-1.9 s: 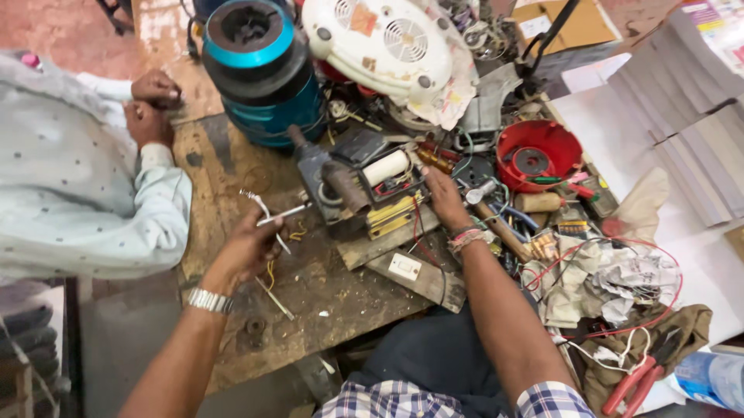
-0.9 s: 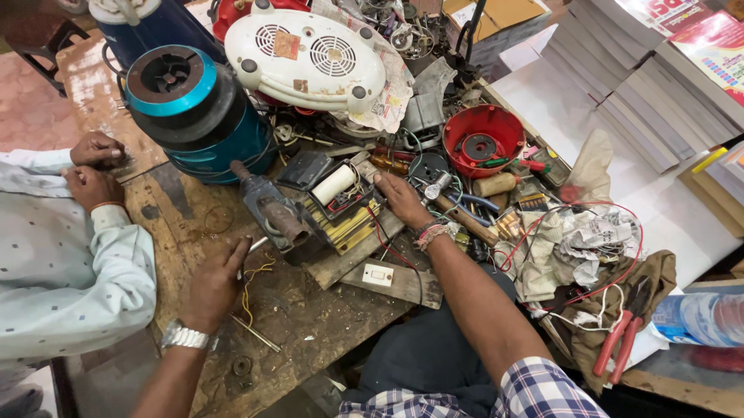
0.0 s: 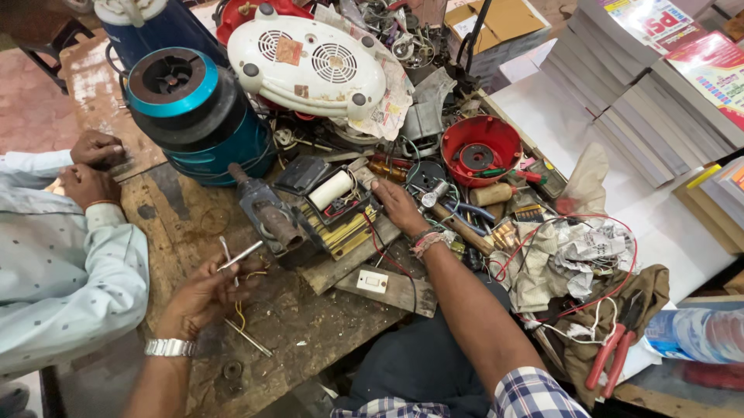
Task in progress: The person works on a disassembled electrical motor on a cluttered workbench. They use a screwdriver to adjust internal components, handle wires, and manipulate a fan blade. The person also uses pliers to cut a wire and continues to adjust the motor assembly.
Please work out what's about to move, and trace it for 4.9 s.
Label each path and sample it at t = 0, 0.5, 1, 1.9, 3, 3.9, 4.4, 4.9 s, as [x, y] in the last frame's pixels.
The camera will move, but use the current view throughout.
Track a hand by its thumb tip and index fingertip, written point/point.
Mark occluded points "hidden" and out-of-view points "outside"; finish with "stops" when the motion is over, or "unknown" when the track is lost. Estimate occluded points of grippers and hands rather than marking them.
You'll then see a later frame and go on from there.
metal T-handle socket wrench: [238, 258] [244, 256] [237, 255] [237, 259] [245, 257] [245, 256] [254, 251] [246, 258]
left hand: [233, 269]/[236, 264] [237, 274]/[234, 256] [212, 247]/[238, 256] [250, 280]/[242, 276] [238, 262]/[218, 236] [240, 262]/[198, 232] [241, 261]/[248, 258] [261, 266]/[246, 244]

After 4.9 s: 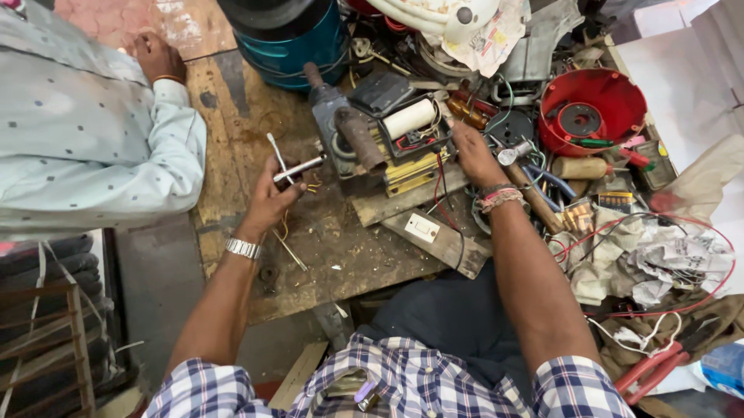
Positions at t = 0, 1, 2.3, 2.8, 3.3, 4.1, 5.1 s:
metal T-handle socket wrench: [294, 171] [311, 199] [313, 204] [306, 208] [309, 201] [409, 254] [592, 196]
electric pump motor with yellow fins: [384, 144] [384, 144] [384, 144] [384, 144] [377, 142] [357, 139] [371, 136]
left hand: [307, 182]/[296, 156] [298, 192]/[301, 198] [311, 202]/[312, 205] [314, 229]/[301, 220] [303, 202]/[310, 202] [342, 252]/[328, 229] [329, 44]/[329, 84]
right hand: [448, 123]/[434, 127] [446, 118]/[432, 124] [449, 119]/[433, 127] [449, 123]/[439, 121] [448, 123]/[447, 121] [433, 282]/[429, 261] [439, 270]/[439, 219]

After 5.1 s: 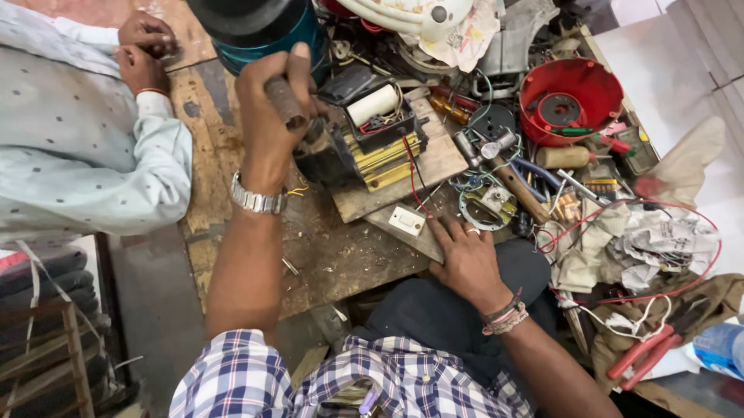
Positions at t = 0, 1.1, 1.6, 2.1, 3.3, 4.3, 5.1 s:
electric pump motor with yellow fins: [355, 137] [331, 140] [323, 161] [322, 158] [329, 158] [331, 157] [335, 157]
wooden plank with white switch: [416, 229] [321, 248] stops
left hand: [304, 47]/[308, 88] [274, 80]/[277, 110] [277, 106]/[276, 123] [267, 107]/[269, 123] [279, 105]/[276, 124] [280, 100]/[277, 119] [286, 98]/[285, 117]
right hand: [433, 267]/[429, 216] [428, 191]/[427, 163] [404, 248]/[416, 210] [413, 238]/[407, 222] [402, 177]/[410, 184] [488, 173]/[496, 161] [489, 122]/[489, 115]

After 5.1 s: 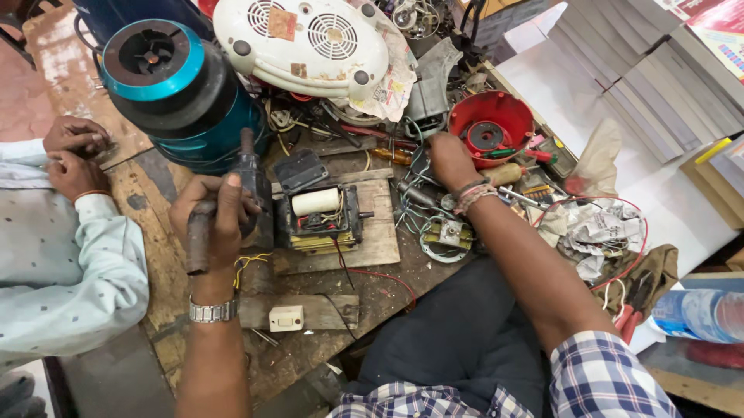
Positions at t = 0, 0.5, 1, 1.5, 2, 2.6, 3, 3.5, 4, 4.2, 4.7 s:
round black fan impeller: [428, 160] [431, 162] [444, 176] [393, 260] stops
hammer with wooden handle: [452, 203] [452, 203] [452, 203] [452, 203] [452, 203] [452, 203] [452, 203] [452, 203] [452, 203] [452, 203] [479, 216]
left hand: [233, 176]/[236, 193] [235, 178]/[236, 193] [233, 176]/[235, 191] [230, 174]/[231, 190] [228, 178]/[227, 195] [227, 179]/[225, 194] [223, 180]/[222, 199] [212, 182]/[211, 200] [209, 189]/[207, 207] [209, 185]/[206, 203] [210, 184]/[209, 197]
right hand: [430, 152]/[429, 146] [446, 156]/[443, 145] [476, 183]/[486, 179] [413, 253]/[423, 239] [363, 220]/[368, 214] [368, 210]/[373, 225] [467, 207]/[474, 200] [501, 175]/[484, 163] [566, 168]/[568, 160] [556, 169]/[562, 160] [487, 244]/[498, 226]

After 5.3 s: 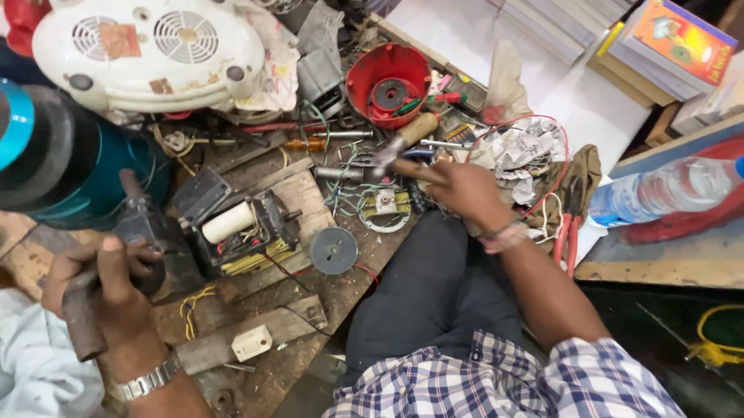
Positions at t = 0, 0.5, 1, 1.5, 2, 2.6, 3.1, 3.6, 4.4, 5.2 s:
round black fan impeller: [334, 250] [334, 250] [334, 250] [334, 250] [334, 250] [334, 250] [334, 250] [334, 250] [331, 275] [342, 215]
hammer with wooden handle: [416, 171] [511, 172] [515, 178] stops
left hand: [112, 244]/[115, 262] [112, 245]/[118, 266] [118, 235]/[118, 246] [130, 230]/[130, 247] [127, 234]/[131, 249] [125, 236]/[131, 254] [129, 231]/[131, 247] [118, 239]/[120, 253] [129, 234]/[135, 251] [128, 233]/[130, 249]
right hand: [429, 192]/[436, 174] [514, 188]/[534, 170] [445, 141]/[434, 140] [331, 224]/[322, 205] [305, 217]/[312, 210] [301, 209]/[319, 228] [312, 206]/[318, 215] [297, 207]/[304, 220] [353, 262]/[356, 235] [368, 214]/[370, 194]

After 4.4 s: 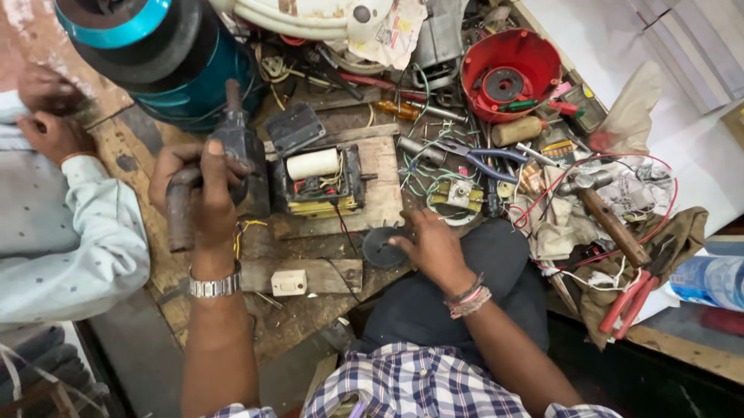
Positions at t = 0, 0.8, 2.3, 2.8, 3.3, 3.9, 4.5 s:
round black fan impeller: [385, 247] [409, 192] [369, 173] [369, 176] [368, 174] [370, 171] [394, 171]
left hand: [214, 143]/[213, 160] [213, 141]/[209, 157] [212, 141]/[208, 157] [215, 143]/[211, 159] [214, 141]/[211, 157] [252, 200]/[210, 143] [270, 180]/[225, 129]
right hand: [395, 240]/[406, 215] [425, 199]/[434, 179] [371, 206]/[382, 151] [387, 188]/[391, 166] [367, 214]/[381, 147] [369, 202]/[378, 154] [391, 186]/[402, 163]

